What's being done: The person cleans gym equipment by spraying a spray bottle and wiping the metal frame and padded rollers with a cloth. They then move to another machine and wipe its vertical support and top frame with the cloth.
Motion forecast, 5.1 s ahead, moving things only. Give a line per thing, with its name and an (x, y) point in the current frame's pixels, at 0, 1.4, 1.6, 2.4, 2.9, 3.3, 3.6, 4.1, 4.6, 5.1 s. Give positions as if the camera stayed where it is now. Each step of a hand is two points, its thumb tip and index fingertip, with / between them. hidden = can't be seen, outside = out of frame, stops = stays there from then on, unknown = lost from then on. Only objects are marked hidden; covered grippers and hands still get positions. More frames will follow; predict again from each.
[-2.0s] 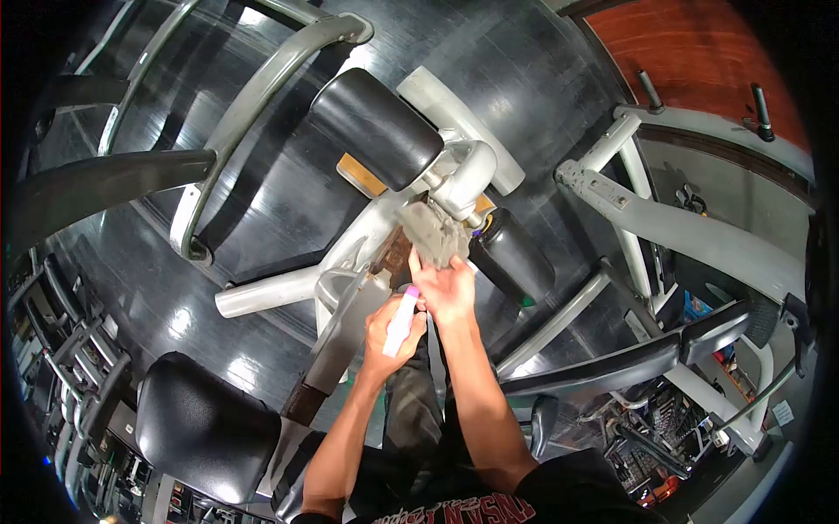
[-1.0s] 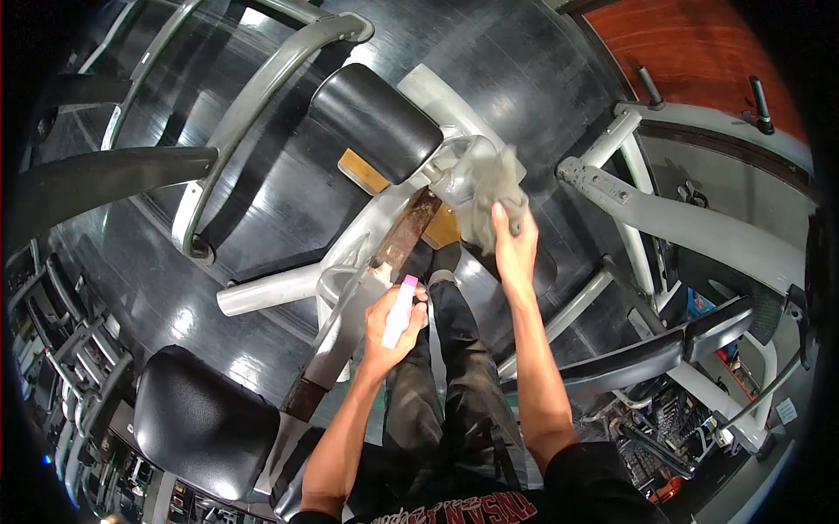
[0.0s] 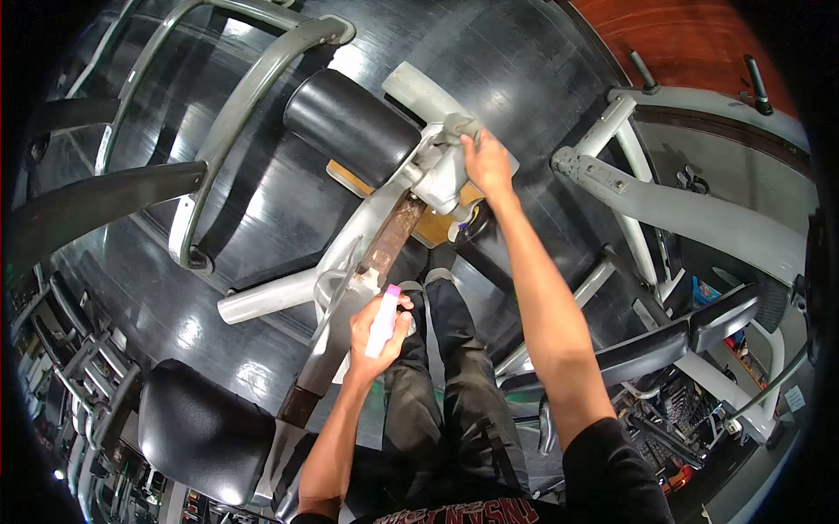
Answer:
white spray bottle with pink nozzle: (384, 322) (421, 306) (423, 314) (410, 328) (411, 336) (404, 346) (386, 360) (310, 313) (245, 247) (266, 230)
grey cleaning cloth: (456, 132) (456, 125) (439, 132) (438, 139) (470, 128) (487, 158) (473, 187) (451, 196) (338, 137) (344, 135)
left hand: (406, 311)/(404, 298) (446, 295)/(444, 274) (449, 301)/(448, 277) (438, 317)/(437, 292) (441, 319)/(437, 302) (433, 330)/(428, 312) (420, 338)/(411, 334) (345, 298)/(342, 281) (273, 239)/(272, 222) (286, 224)/(286, 209)
right hand: (462, 133)/(475, 126) (470, 135)/(470, 132) (453, 129)/(461, 125) (431, 159)/(450, 155) (470, 127)/(459, 134) (479, 144)/(466, 144) (486, 168)/(471, 171) (503, 217)/(486, 191) (385, 131)/(345, 119) (364, 132)/(376, 99)

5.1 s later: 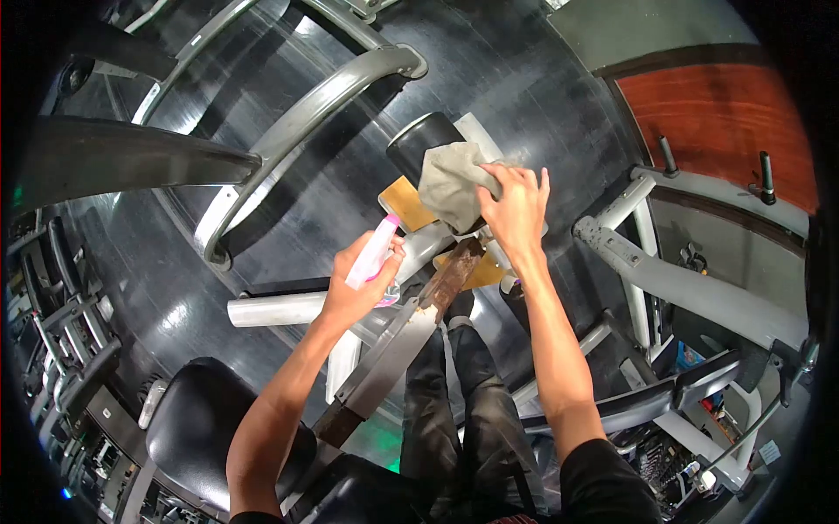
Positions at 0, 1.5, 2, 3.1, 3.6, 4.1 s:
grey cleaning cloth: (455, 183) (430, 157) (417, 132) (455, 168) (486, 176) (439, 103)
right hand: (475, 187)/(491, 161) (441, 190)/(421, 149) (423, 159)/(415, 116) (460, 191)/(453, 154) (486, 191)/(488, 167) (441, 107)/(440, 101)

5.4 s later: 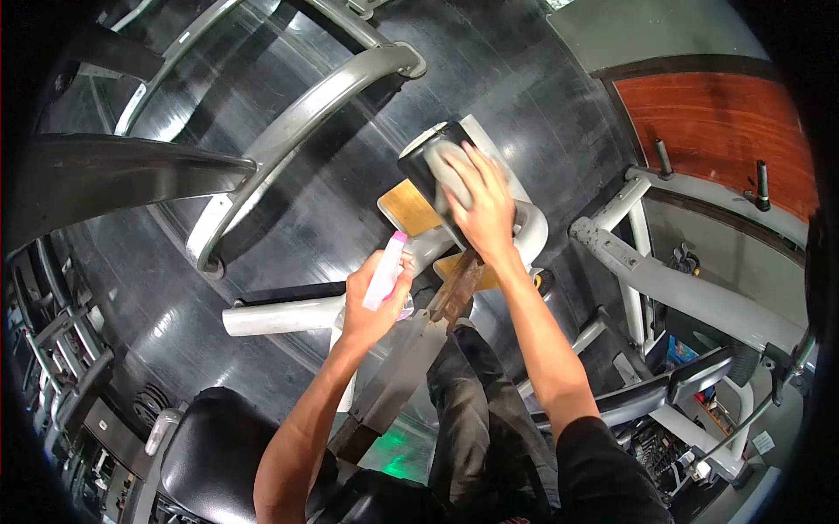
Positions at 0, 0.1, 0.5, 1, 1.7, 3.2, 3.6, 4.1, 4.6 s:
grey cleaning cloth: (447, 169) (425, 140) (486, 221) (472, 203) (473, 202) (505, 230) (423, 148) (518, 244) (425, 167)
right hand: (449, 184)/(451, 153) (426, 151)/(424, 120) (489, 237)/(483, 207) (477, 226)/(470, 197) (497, 196)/(503, 185) (518, 250)/(497, 215) (426, 173)/(418, 124) (533, 269)/(523, 225) (440, 193)/(418, 158)

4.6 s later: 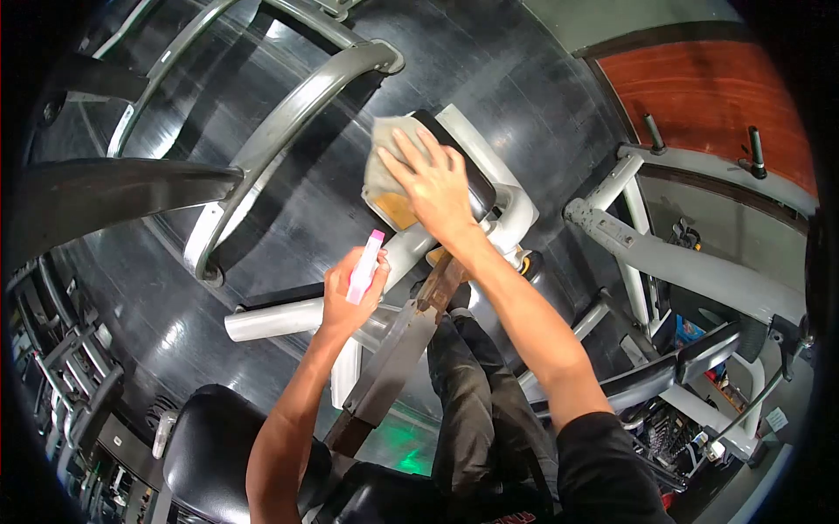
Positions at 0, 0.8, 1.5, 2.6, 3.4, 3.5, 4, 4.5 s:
grey cleaning cloth: (395, 157) (428, 164) (472, 142) (456, 213) (459, 200) (425, 162) (462, 201) (397, 134)
right hand: (412, 181)/(385, 149) (450, 198)/(425, 152) (472, 153)/(462, 159) (471, 239)/(445, 207) (469, 234)/(455, 188) (443, 195)/(426, 147) (472, 234)/(451, 191) (415, 159)/(387, 119)

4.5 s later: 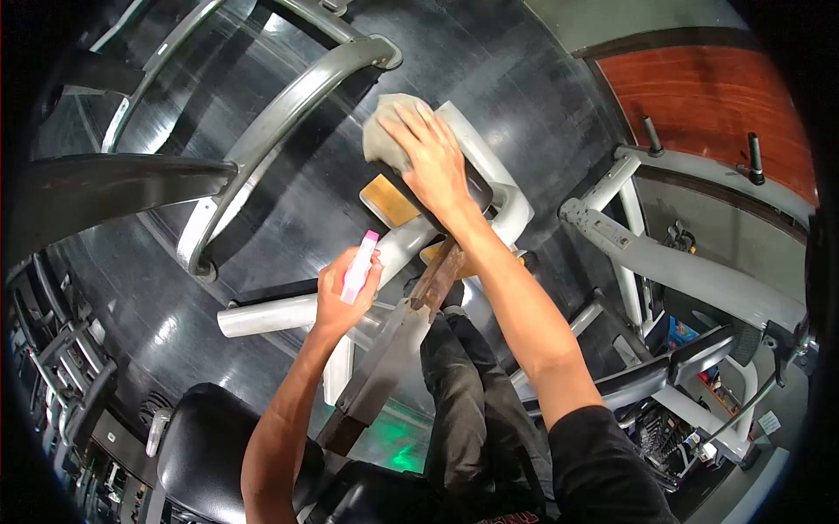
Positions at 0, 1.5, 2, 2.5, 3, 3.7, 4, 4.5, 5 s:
grey cleaning cloth: (393, 131) (459, 213) (393, 149) (393, 137) (402, 163) (379, 130) (455, 209) (408, 125) (391, 115)
right hand: (411, 157)/(384, 116) (475, 230)/(451, 196) (418, 177)/(389, 137) (417, 170)/(391, 119) (419, 184)/(391, 151) (405, 157)/(378, 108) (462, 234)/(437, 189) (434, 155)/(409, 106) (417, 146)/(393, 95)

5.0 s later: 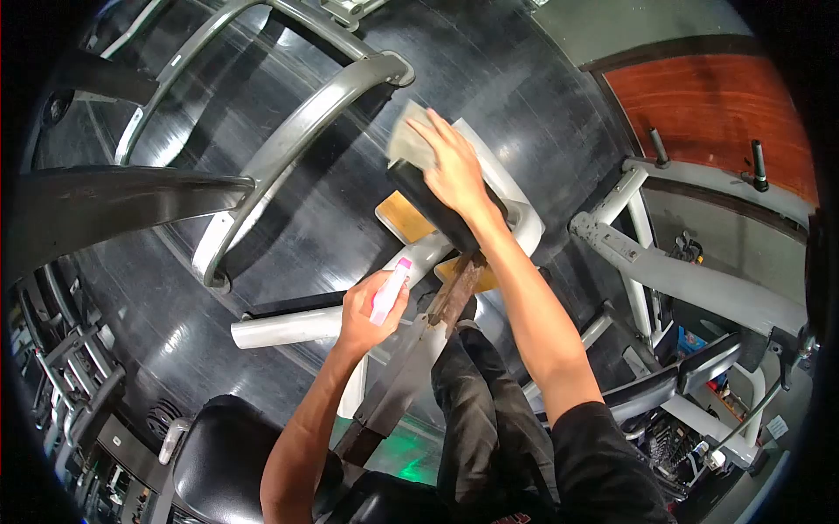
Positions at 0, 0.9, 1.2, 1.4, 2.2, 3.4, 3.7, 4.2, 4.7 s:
grey cleaning cloth: (412, 136) (459, 195) (429, 156) (419, 144) (495, 209) (415, 162) (468, 249) (452, 163) (445, 171)
right hand: (436, 167)/(413, 117) (482, 227)/(457, 184) (448, 186)/(430, 138) (441, 180)/(420, 131) (501, 230)/(491, 186) (433, 192)/(405, 158) (491, 278)/(456, 253) (471, 168)/(486, 137) (441, 198)/(438, 157)

